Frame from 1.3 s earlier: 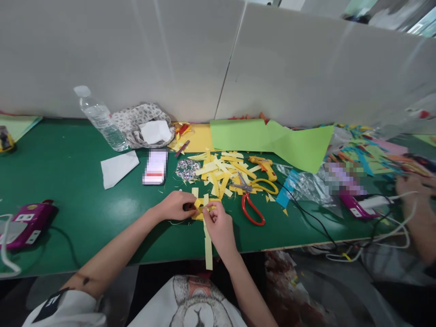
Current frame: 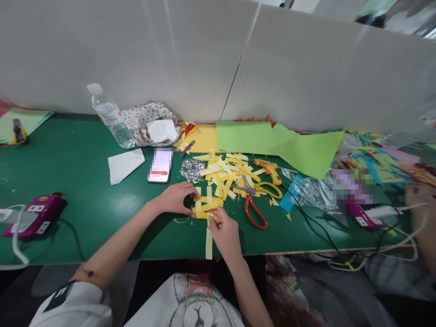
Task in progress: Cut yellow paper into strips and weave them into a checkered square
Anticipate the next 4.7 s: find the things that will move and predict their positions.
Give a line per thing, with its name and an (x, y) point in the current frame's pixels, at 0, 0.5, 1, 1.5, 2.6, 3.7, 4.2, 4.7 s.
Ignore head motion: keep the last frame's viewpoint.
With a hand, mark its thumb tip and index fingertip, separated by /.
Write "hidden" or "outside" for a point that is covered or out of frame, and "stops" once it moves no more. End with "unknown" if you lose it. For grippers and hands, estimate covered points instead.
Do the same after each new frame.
yellow woven paper piece: (208, 208) (209, 208) (209, 207) (212, 208) (217, 201) (214, 206) (216, 206) (211, 208)
long pale yellow paper strip: (209, 226) (202, 224) (197, 245) (201, 248) (226, 197) (223, 223) (223, 223) (220, 225)
left hand: (196, 217)/(196, 199) (196, 213)/(199, 198) (194, 212)/(195, 200) (189, 204)/(193, 201) (184, 192)/(191, 193) (204, 214)/(214, 198) (206, 217)/(215, 196) (208, 215)/(215, 195)
right hand: (213, 215)/(212, 205) (219, 220)/(216, 217) (199, 223)/(196, 211) (203, 212)/(199, 202) (224, 199)/(228, 193) (229, 200)/(230, 189) (232, 202)/(233, 194) (227, 205)/(227, 193)

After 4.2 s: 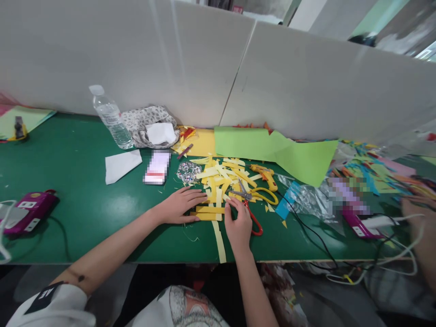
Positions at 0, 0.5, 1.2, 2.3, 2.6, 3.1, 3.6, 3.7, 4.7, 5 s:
long pale yellow paper strip: (217, 227) (213, 229) (212, 228) (216, 233) (211, 231) (205, 233) (205, 232) stops
left hand: (199, 220)/(209, 200) (201, 218)/(209, 198) (199, 214)/(205, 207) (201, 218)/(208, 199) (200, 220)/(206, 195) (199, 219)/(207, 205) (200, 219)/(206, 209) (200, 219)/(206, 209) (201, 217)/(207, 195) (199, 219)/(205, 195)
right hand: (227, 205)/(227, 198) (221, 209)/(222, 197) (220, 215)/(224, 212) (212, 218)/(220, 199) (210, 219)/(215, 199) (217, 217)/(218, 199) (223, 182)/(219, 168) (225, 182)/(221, 166) (222, 216)/(214, 189) (226, 211)/(218, 194)

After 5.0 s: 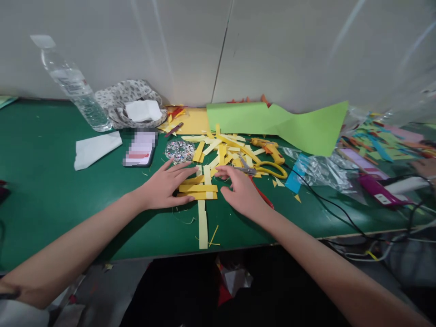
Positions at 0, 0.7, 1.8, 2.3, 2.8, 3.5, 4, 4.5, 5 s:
left hand: (193, 198)/(199, 170) (196, 204)/(205, 182) (189, 191)/(198, 187) (191, 201)/(196, 190) (191, 196)/(196, 195) (191, 191)/(196, 191) (192, 192)/(196, 195) (196, 195)/(199, 188) (197, 216)/(212, 193)
right hand: (227, 186)/(215, 168) (221, 191)/(206, 172) (218, 195)/(209, 190) (217, 201)/(206, 200) (220, 197)/(206, 191) (218, 201)/(208, 197) (210, 198)/(207, 192) (213, 193)/(206, 184) (219, 195)/(209, 177)

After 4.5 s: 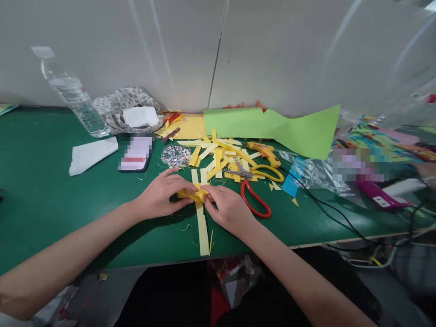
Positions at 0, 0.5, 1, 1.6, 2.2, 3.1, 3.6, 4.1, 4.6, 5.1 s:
left hand: (190, 199)/(194, 192) (191, 221)/(206, 197) (190, 233)/(213, 203) (190, 237)/(210, 205) (184, 186)/(188, 182) (187, 178)/(191, 189) (196, 205)/(209, 190) (198, 215)/(206, 194) (198, 234)/(207, 212) (198, 208)/(206, 204)
right hand: (207, 197)/(201, 188) (214, 198)/(204, 181) (222, 195)/(208, 170) (223, 191)/(211, 184) (217, 202)/(207, 200) (210, 193)/(200, 184) (212, 192)/(204, 167) (210, 192)/(204, 176) (209, 193)/(204, 181) (208, 192)/(204, 181)

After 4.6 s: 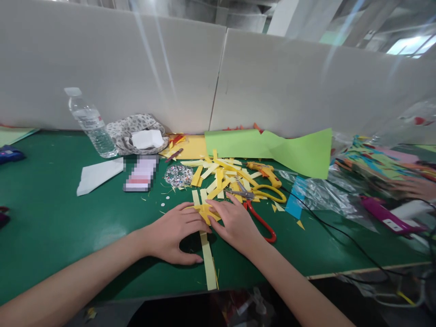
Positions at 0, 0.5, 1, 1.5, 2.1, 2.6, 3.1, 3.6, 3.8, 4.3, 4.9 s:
yellow woven paper piece: (203, 213) (203, 212) (202, 216) (201, 216) (205, 215) (202, 216) (198, 215) (194, 216) (195, 216) (193, 216) (196, 218)
long pale yellow paper strip: (205, 241) (205, 238) (205, 222) (204, 221) (206, 211) (206, 212) (206, 209) (205, 210) (205, 210) (205, 206) (205, 211)
left hand: (200, 261)/(209, 236) (200, 231)/(208, 227) (202, 227)/(198, 216) (198, 220)/(186, 217) (198, 233)/(202, 233) (194, 220)/(195, 222) (190, 217)/(190, 217) (189, 207)/(190, 208) (188, 214)/(189, 211) (187, 212)/(195, 191) (191, 220)/(194, 212)
right hand: (211, 215)/(205, 202) (210, 214)/(206, 203) (212, 215)/(206, 205) (215, 214)/(209, 204) (231, 202)/(227, 194) (217, 223)/(205, 206) (207, 239)/(194, 219) (202, 245)/(186, 228) (208, 238)/(197, 226) (203, 230)/(195, 212) (219, 218)/(213, 210)

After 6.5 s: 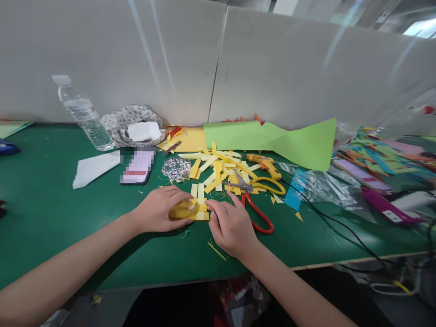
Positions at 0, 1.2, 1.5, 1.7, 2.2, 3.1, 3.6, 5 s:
left hand: (190, 220)/(192, 201) (191, 219)/(193, 196) (190, 221)/(193, 195) (190, 217)/(193, 196) (188, 219)/(193, 198) (189, 219)/(194, 198) (188, 222)/(195, 220) (185, 223)/(195, 200)

